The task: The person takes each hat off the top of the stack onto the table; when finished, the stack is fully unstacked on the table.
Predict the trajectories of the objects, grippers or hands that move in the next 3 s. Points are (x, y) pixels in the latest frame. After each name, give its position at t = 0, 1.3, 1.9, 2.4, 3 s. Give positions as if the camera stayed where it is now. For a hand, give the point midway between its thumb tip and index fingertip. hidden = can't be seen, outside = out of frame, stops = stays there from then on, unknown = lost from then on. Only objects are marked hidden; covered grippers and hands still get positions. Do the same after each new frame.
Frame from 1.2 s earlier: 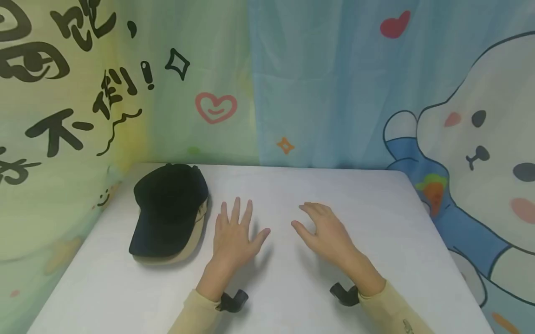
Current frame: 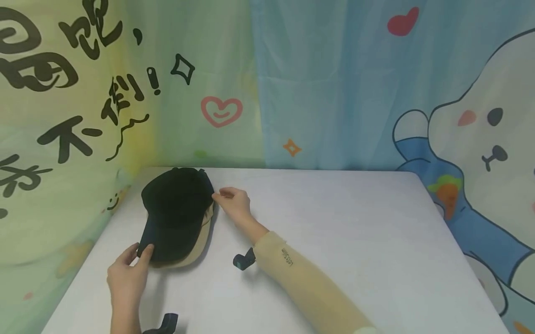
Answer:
plain black cap: (176, 212) (174, 213) (171, 211) (171, 200) (206, 190)
left hand: (153, 240) (154, 245) (151, 242) (151, 235) (185, 222)
right hand: (225, 192) (214, 191) (213, 189) (215, 179) (245, 169)

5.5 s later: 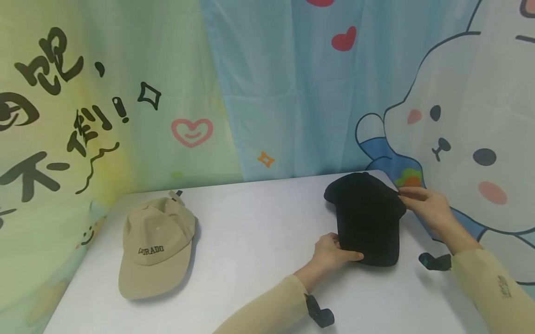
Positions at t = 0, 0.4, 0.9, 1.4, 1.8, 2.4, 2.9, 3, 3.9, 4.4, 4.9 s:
plain black cap: (366, 216) (370, 217) (373, 218) (374, 219) (374, 218) (375, 223) stops
left hand: (356, 246) (361, 247) (365, 250) (364, 248) (364, 249) (362, 246) (331, 215) (320, 208) (179, 206) (138, 259) (143, 274)
right hand: (401, 191) (403, 192) (405, 194) (407, 198) (406, 199) (412, 196) (389, 173) (373, 170) (240, 184) (224, 203) (206, 214)

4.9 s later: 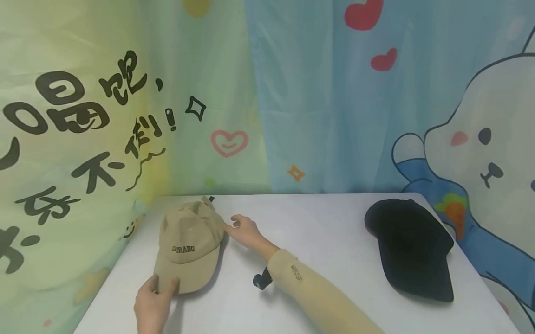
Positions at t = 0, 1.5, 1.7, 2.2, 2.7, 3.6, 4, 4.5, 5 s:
beige COLORADO cap: (190, 244) (184, 240) (183, 236) (203, 216) (246, 202) (312, 211) (324, 220) (333, 229) (335, 233)
left hand: (175, 271) (168, 269) (168, 265) (187, 242) (229, 229) (289, 233) (303, 242) (315, 251) (319, 256)
right hand: (236, 220) (226, 216) (226, 211) (247, 191) (289, 182) (355, 192) (366, 199) (376, 207) (376, 209)

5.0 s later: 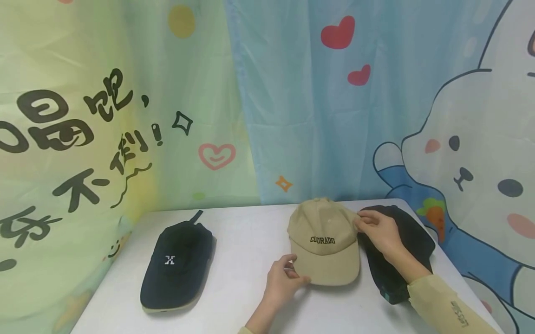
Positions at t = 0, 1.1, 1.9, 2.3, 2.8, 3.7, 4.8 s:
left hand: (309, 263) (312, 269) (310, 269) (311, 270) (312, 272) (285, 251) (165, 278)
right hand: (362, 214) (362, 219) (360, 224) (360, 227) (357, 227) (346, 209) (232, 221)

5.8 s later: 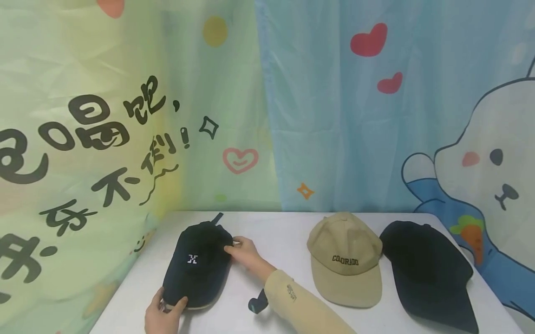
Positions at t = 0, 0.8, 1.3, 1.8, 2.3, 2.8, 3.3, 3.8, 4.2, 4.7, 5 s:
black cap with white X: (198, 262) (200, 259) (199, 256) (195, 247) (220, 238) (248, 234) (263, 239) (272, 244) (276, 246) (279, 248) (280, 249)
left hand: (184, 287) (184, 284) (182, 284) (180, 277) (204, 264) (232, 258) (248, 263) (257, 268) (262, 272) (267, 275) (268, 276)
right hand: (236, 240) (236, 245) (236, 240) (233, 226) (258, 219) (283, 216) (296, 221) (304, 226) (309, 228) stops

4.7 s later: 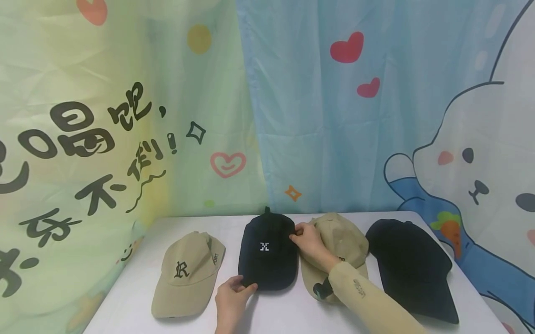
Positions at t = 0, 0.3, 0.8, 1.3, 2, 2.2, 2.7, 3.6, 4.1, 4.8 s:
beige cap with black R: (187, 272) (187, 272) (187, 272) (187, 272) (187, 272) (187, 272) (187, 272) (187, 272) (175, 273) (172, 271)
left hand: (257, 277) (258, 278) (259, 278) (258, 278) (233, 270) (202, 272) (167, 295) (171, 300) stops
right hand: (299, 231) (300, 231) (299, 232) (299, 232) (284, 212) (262, 207) (223, 229) (227, 241) (225, 246) (221, 247)

